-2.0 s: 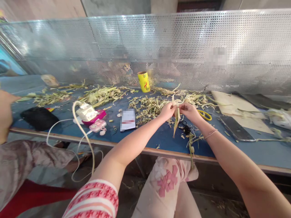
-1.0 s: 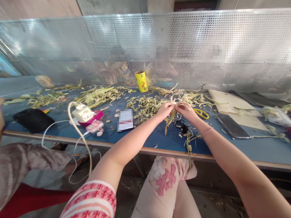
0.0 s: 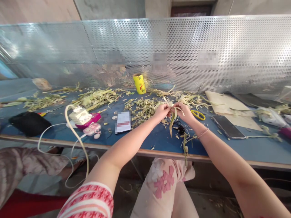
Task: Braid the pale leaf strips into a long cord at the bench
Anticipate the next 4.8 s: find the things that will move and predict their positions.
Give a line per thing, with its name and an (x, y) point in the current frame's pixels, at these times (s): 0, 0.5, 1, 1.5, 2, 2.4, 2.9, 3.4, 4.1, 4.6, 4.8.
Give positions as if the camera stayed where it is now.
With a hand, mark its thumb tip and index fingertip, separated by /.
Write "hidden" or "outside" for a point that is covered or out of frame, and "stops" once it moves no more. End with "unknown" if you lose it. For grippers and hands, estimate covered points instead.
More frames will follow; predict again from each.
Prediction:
left hand: (173, 107)/(171, 110) (173, 108)/(170, 111) (174, 108)/(172, 111) (174, 109)/(172, 111) (174, 107)/(173, 110) (172, 107)/(171, 110) (176, 113)/(174, 112) (176, 114)/(174, 113) (175, 112)/(173, 110) (173, 109)/(173, 111) (173, 108)/(172, 111)
right hand: (171, 110)/(173, 108) (175, 112)/(173, 111) (173, 108)/(176, 109) (172, 108)/(175, 110) (173, 110)/(174, 110) (172, 111)/(172, 111) (173, 108)/(175, 109) (178, 105)/(179, 107) (172, 106)/(176, 111) stops

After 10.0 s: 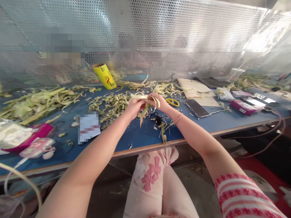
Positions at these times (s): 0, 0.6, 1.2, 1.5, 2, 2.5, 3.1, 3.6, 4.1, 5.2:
left hand: (148, 100)/(147, 101) (149, 100)/(147, 101) (152, 107)/(148, 104) (152, 108)/(148, 105) (150, 103)/(148, 104) (147, 100)/(147, 102) (149, 100)/(147, 102) (148, 98)/(146, 100) (148, 100)/(147, 100) (146, 98)/(146, 98)
right hand: (145, 101)/(148, 100) (145, 102)/(147, 102) (148, 94)/(152, 99) (148, 94)/(153, 99) (146, 100)/(149, 101) (146, 99)/(149, 99) (147, 100)/(151, 98) (147, 99)/(151, 96) (146, 101)/(149, 99) (147, 98)/(150, 99)

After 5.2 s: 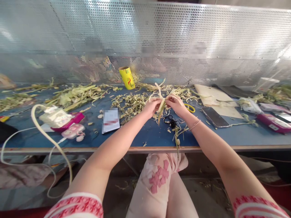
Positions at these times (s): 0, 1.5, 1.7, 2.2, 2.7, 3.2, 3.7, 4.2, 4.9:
pale leaf strip braid: (163, 102) (166, 103) (166, 103) (163, 101) (157, 98) (160, 100) (164, 102) stops
black tie cord: (168, 119) (168, 119) (168, 119) (168, 119) (167, 119) (167, 105) (167, 105) (167, 107) (167, 108)
left hand: (163, 101)/(163, 101) (167, 105)/(167, 107) (167, 106)/(167, 107) (163, 102)/(162, 103) (158, 99)/(158, 100) (159, 100)/(160, 101) (165, 107)/(165, 101) (162, 101)/(162, 100) (165, 103)/(163, 101)
right hand: (165, 101)/(167, 102) (166, 100)/(167, 98) (165, 100)/(168, 99) (163, 105)/(166, 108) (169, 117)/(168, 118) (169, 101)/(167, 101) (168, 101)/(167, 101) (169, 99)/(168, 103) (167, 102)/(166, 105)

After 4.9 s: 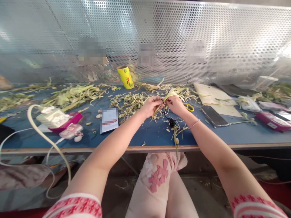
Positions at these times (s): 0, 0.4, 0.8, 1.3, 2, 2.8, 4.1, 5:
pale leaf strip braid: (164, 100) (163, 97) (163, 97) (161, 100) (162, 100) (162, 99) (160, 103) (156, 102)
left hand: (163, 102)/(162, 100) (161, 99)/(159, 96) (159, 100)/(158, 97) (160, 100)/(158, 99) (162, 100)/(160, 100) (165, 104)/(164, 97) (156, 105)/(155, 108) (149, 93)/(146, 96)
right hand: (166, 101)/(165, 104) (168, 103)/(167, 104) (167, 100)/(166, 100) (160, 106)/(162, 99) (163, 102)/(166, 102) (167, 101)/(167, 100) (165, 107)/(163, 107) (157, 108)/(167, 112)

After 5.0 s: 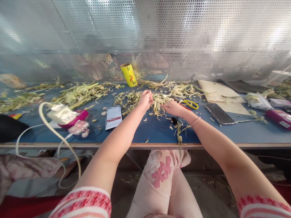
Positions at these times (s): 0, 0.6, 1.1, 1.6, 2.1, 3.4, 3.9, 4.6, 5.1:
pale leaf strip braid: (159, 100) (161, 100) (165, 98) (167, 100) (166, 100) (166, 101) (166, 99) (166, 99) (166, 101)
left hand: (152, 90)/(149, 94) (158, 92)/(157, 96) (163, 96)/(164, 95) (168, 101)/(168, 102) (165, 98)/(164, 99) (167, 98)/(166, 98) (166, 99)/(165, 97) (166, 101)/(165, 100) (165, 99)/(164, 99)
right hand: (160, 106)/(170, 109) (162, 105)/(169, 109) (169, 97)/(167, 101) (169, 97)/(167, 99) (168, 100)/(167, 100) (167, 101)/(168, 102) (168, 101)/(169, 100) (168, 101)/(169, 100) (168, 104)/(166, 100)

